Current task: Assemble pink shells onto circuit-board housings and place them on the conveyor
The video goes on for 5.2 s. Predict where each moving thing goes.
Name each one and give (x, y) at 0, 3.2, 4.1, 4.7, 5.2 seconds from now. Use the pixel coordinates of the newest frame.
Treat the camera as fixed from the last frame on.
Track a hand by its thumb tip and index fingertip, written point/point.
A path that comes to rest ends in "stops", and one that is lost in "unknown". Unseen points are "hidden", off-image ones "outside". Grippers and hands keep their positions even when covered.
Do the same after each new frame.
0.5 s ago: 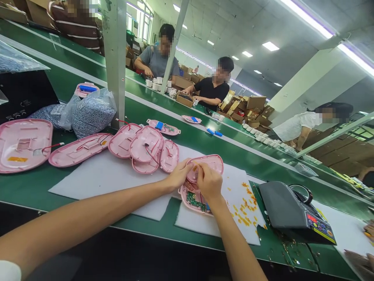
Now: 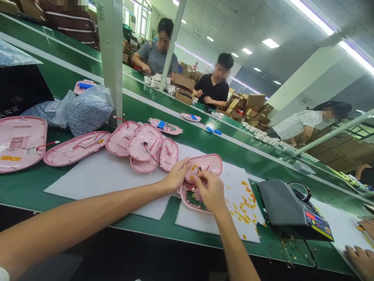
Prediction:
pink oval shell cover: (203, 166) hidden (245, 152) stops
pink housing with circuit board and blue battery: (165, 126) (165, 126) (165, 126) (200, 162) (231, 193)
right hand: (195, 176)/(197, 183) outside unknown

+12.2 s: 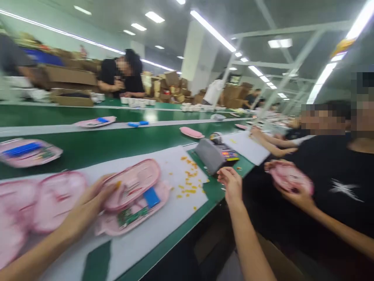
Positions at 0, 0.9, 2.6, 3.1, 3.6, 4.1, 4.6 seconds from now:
pink housing with circuit board and blue battery: (136, 212) (136, 212) hidden hidden hidden (138, 143) (138, 143)
pink oval shell cover: (132, 185) (99, 188) hidden hidden hidden (137, 139) (137, 139)
stack of pink oval shells: hidden (161, 165) (198, 160) (200, 157) (208, 147) (194, 148) (201, 148)
left hand: (120, 182)/(126, 176) (97, 188)/(109, 177) unknown
right hand: (219, 169)/(219, 172) (109, 203)/(109, 208) (184, 176)/(196, 151) (190, 175)/(190, 151) (206, 154)/(211, 146) (201, 148)/(202, 142) (213, 147)/(213, 142)

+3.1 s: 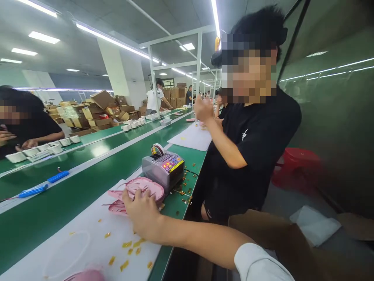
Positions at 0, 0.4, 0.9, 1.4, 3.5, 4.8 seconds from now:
stack of pink oval shells: (137, 194) (141, 178) (122, 191) (134, 184) hidden hidden
right hand: (136, 222)/(125, 192) (141, 188)/(146, 172) (119, 192)/(130, 176) (138, 179)/(144, 167) outside unknown

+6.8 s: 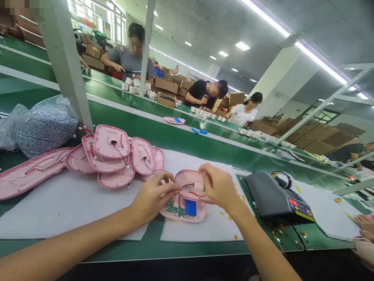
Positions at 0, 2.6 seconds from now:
left hand: (175, 186)/(180, 189) (184, 183)/(176, 179)
right hand: (206, 174)/(199, 175) (294, 213)/(295, 218)

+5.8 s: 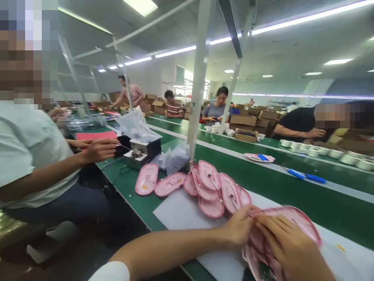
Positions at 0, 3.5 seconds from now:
pink oval shell cover: (286, 228) (303, 179)
right hand: (265, 230)/(254, 224) (313, 253)/(314, 231)

